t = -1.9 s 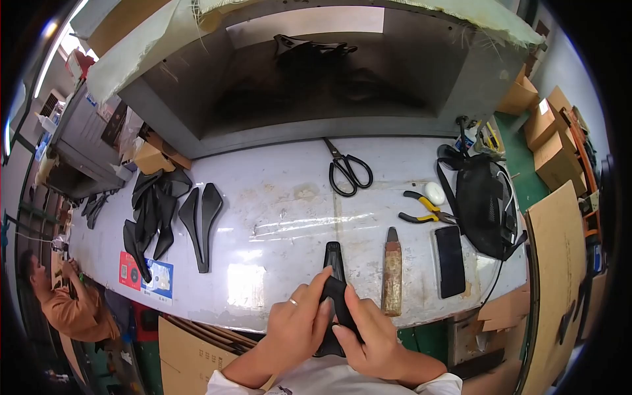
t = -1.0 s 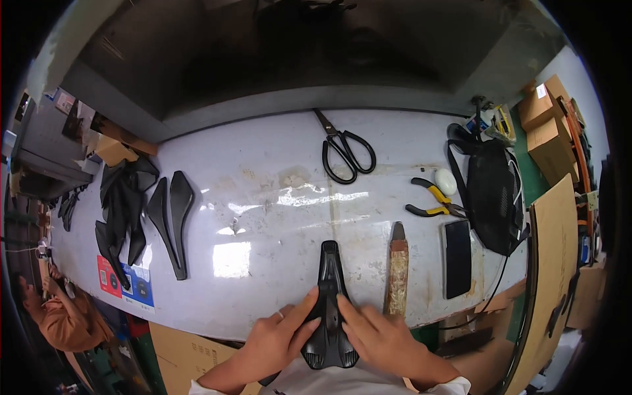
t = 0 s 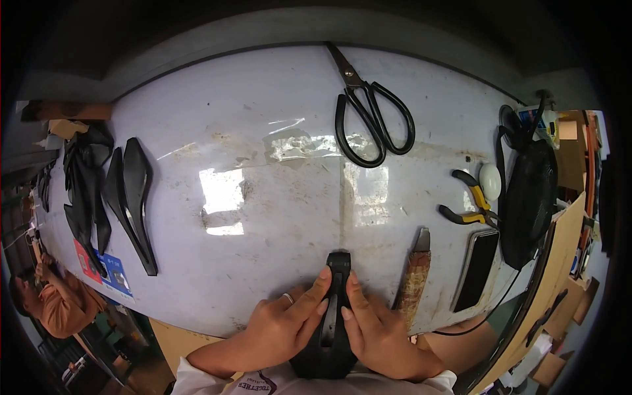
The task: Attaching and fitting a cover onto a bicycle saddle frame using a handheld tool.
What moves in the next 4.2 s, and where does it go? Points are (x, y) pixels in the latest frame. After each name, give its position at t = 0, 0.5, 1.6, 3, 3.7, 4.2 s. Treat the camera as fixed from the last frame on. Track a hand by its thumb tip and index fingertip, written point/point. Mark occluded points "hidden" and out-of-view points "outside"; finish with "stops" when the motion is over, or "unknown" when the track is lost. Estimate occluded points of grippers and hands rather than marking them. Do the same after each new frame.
black saddle cover: (333, 316) (336, 310) (360, 323) (325, 308) stops
left hand: (322, 307)/(328, 269) (329, 301)/(334, 254) (338, 281)/(339, 233) outside/(318, 389) (321, 366)/(308, 326) (322, 361)/(311, 320)
right hand: (346, 315)/(350, 276) (342, 310)/(355, 271) (357, 376)/(368, 338) (340, 359)/(351, 321) (336, 360)/(349, 322) (330, 358)/(349, 321)

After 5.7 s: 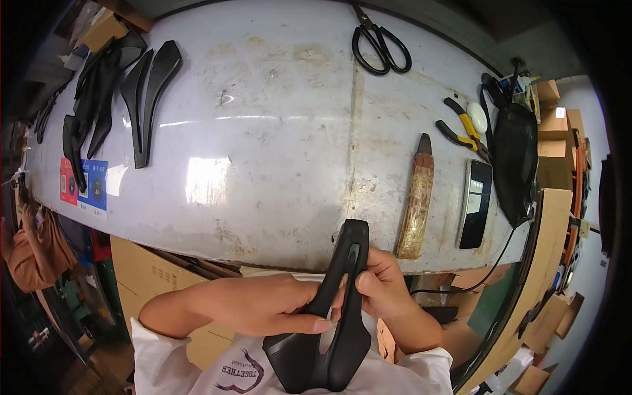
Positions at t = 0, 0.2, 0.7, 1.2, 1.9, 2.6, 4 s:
black bicycle saddle frame: (326, 351) (329, 351) (331, 348) (355, 245) (333, 277) (327, 283) (322, 300)
black saddle cover: (331, 316) (334, 317) (336, 316) (368, 231) (336, 279) (333, 285) (324, 308)
knife tool with taped handle: (417, 199) (417, 199) (417, 199) (417, 199) (417, 199) (416, 201) (359, 262)
left hand: (327, 330)/(334, 319) (331, 332)/(335, 321) (329, 337)/(321, 322) (319, 283)/(325, 232) (326, 280)/(327, 252) (347, 272)/(356, 241) (346, 277)/(363, 261)
right hand: (366, 275)/(342, 273) (361, 281)/(345, 277) (346, 335)/(356, 326) (366, 277)/(365, 252) (356, 266)/(356, 221) (407, 240)/(436, 210) (347, 374)/(365, 334)

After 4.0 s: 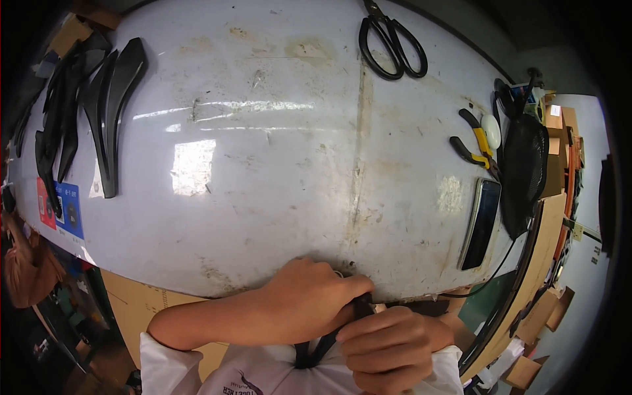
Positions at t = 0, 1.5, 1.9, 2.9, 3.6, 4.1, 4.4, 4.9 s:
black bicycle saddle frame: (324, 341) (344, 317) (348, 317) (344, 320) (318, 278) (374, 311) (378, 310) (388, 309)
black saddle cover: (324, 341) (344, 324) (348, 321) (343, 324) (318, 272) (373, 313) (378, 311) (388, 309)
knife tool with taped handle: (365, 310) (381, 322) (393, 297) (443, 359) (452, 339) (398, 379) (403, 367) (401, 365)
left hand: (346, 307)/(364, 290) (343, 315)/(356, 297) (342, 310)/(356, 292) (336, 311)/(344, 296) (256, 313)/(248, 277) (355, 340)/(366, 314) (357, 338)/(367, 316) (348, 346)/(378, 314)
right hand: outside/(369, 376) outside/(381, 386) (416, 361)/(408, 354) (413, 373)/(397, 357) (418, 336)/(429, 293) outside outside outside

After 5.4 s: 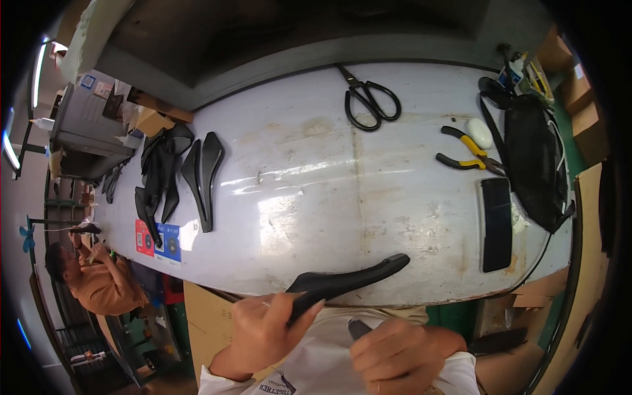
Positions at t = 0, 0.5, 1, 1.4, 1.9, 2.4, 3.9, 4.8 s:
black bicycle saddle frame: (341, 284) (339, 285) (342, 280) (344, 280) (346, 279) (345, 279) (363, 278) (329, 284)
black saddle cover: (338, 284) (339, 285) (342, 280) (344, 282) (346, 281) (345, 281) (363, 278) (319, 282)
knife tool with taped handle: (360, 331) (333, 333) (321, 317) (331, 321) (327, 321) (338, 312) (395, 358) (408, 363)
left hand: (319, 307)/(301, 300) (328, 318)/(330, 290) (319, 321)/(338, 285) (316, 322)/(338, 284) (317, 315)/(336, 282) (318, 318)/(336, 282) (355, 279)/(337, 273) (382, 290)/(357, 286)
right hand: outside/(376, 387) outside/(346, 393) (362, 386)/(352, 372) outside/(345, 383) (342, 392)/(339, 381) (349, 380)/(344, 369) (362, 336)/(370, 332) (382, 341)/(387, 336)

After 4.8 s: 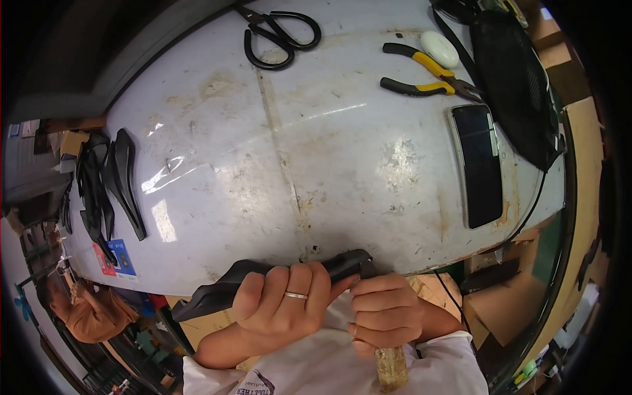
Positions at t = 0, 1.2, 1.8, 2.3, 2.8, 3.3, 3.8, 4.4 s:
black bicycle saddle frame: (272, 276) (250, 306) (236, 305) (264, 267) (330, 291) (339, 292) (338, 294) (334, 298)
black saddle cover: (259, 276) (244, 299) (235, 302) (260, 263) (333, 292) (339, 292) (338, 294) (337, 298)
knife tool with taped handle: (389, 357) (361, 371) (345, 374) (415, 313) (351, 353) (316, 307) (324, 314) (326, 318)
left hand: (342, 271)/(306, 273) (263, 321)/(221, 319) (239, 316)/(206, 308) (194, 279)/(177, 249) (323, 279)/(315, 261) (333, 302)/(335, 275) (326, 305)/(329, 280) (319, 303)/(318, 277)
right hand: (352, 335)/(358, 327) (284, 330)/(320, 305) (294, 342)/(315, 325) (343, 303)/(362, 276) outside/(358, 385) outside/(311, 375) outside/(312, 387) outside/(325, 386)

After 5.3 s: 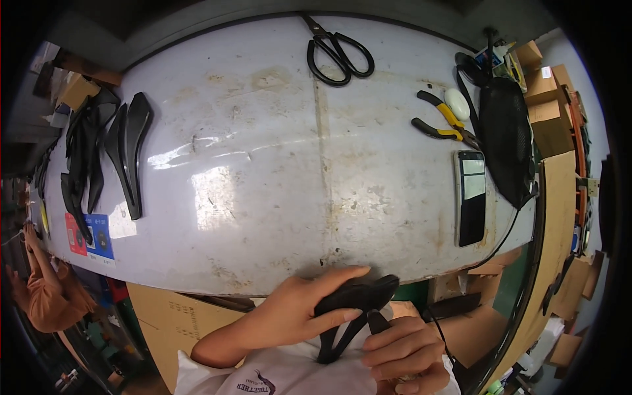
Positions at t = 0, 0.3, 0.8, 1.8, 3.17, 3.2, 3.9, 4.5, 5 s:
black bicycle saddle frame: (354, 301) (364, 300) (367, 311) (371, 314) (352, 308) (355, 308) (373, 294) (366, 281) (367, 288)
black saddle cover: (354, 301) (364, 303) (367, 311) (371, 314) (352, 308) (355, 308) (373, 294) (367, 286) (367, 288)
knife tool with taped handle: (379, 324) (415, 382) (463, 369) hidden (442, 339) (442, 338) (450, 333) (458, 358) (349, 340)
left hand: (358, 303)/(347, 286) (359, 310)/(330, 304) (357, 331)/(350, 315) (353, 337)/(331, 326) (343, 350)/(337, 301) (346, 350)/(339, 301) (369, 340)/(375, 305) (363, 333)/(371, 279) (343, 324)/(354, 288)
right hand: outside/(396, 390) (373, 387)/(398, 364) (416, 361)/(417, 345) outside/(352, 387) (366, 350)/(386, 299) (361, 352)/(388, 300) (380, 339)/(402, 305) (412, 366)/(444, 322) outside

